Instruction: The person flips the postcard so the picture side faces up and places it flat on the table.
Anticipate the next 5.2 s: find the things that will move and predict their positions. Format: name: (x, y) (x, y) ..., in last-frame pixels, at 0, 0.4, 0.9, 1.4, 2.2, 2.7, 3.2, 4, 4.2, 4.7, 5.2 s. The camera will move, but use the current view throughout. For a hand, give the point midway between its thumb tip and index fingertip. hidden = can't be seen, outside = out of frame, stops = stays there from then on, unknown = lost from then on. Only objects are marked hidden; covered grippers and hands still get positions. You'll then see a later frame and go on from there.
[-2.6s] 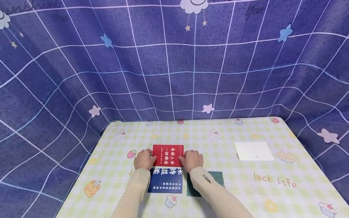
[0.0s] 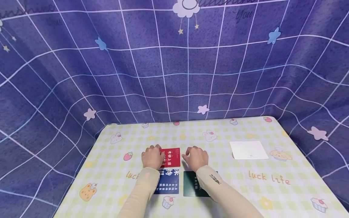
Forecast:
left hand: (158, 151) (162, 149) (166, 147) (171, 147) (180, 144) (188, 145) (194, 147) (205, 150) (207, 151) (215, 154) (221, 157)
right hand: (181, 156) (185, 154) (189, 153) (195, 152) (205, 149) (211, 149) (218, 149) (228, 150) (231, 151) (237, 152) (247, 153)

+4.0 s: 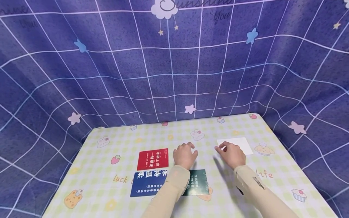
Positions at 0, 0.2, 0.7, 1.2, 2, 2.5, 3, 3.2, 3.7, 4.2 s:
left hand: (191, 149) (194, 150) (201, 152) (208, 155) (215, 158) stops
right hand: (214, 148) (216, 149) (222, 149) (232, 150) (241, 151) (242, 150) (244, 153) stops

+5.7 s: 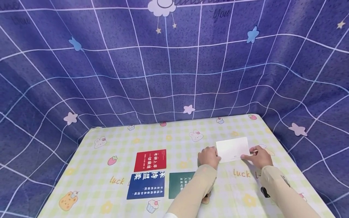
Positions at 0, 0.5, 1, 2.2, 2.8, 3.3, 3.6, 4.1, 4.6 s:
red postcard with white back and small text: (233, 149) (234, 150) (233, 150) (230, 145) (224, 144) (218, 145) (214, 146) (209, 146) (204, 147)
left hand: (215, 158) (214, 157) (213, 155) (208, 150) (203, 149) (197, 151) (193, 151) (188, 152) (183, 152)
right hand: (243, 154) (243, 156) (244, 155) (241, 151) (236, 151) (230, 150) (226, 150) (221, 151) (216, 152)

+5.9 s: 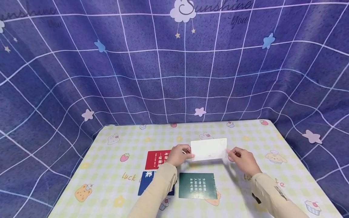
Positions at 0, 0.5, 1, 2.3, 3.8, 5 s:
red postcard with white back and small text: (209, 150) (212, 152) (212, 155) (211, 155) (202, 153) (197, 158)
left hand: (189, 155) (191, 156) (190, 154) (192, 154) (183, 153) (179, 160)
right hand: (225, 153) (226, 152) (223, 154) (223, 156) (211, 155) (207, 159)

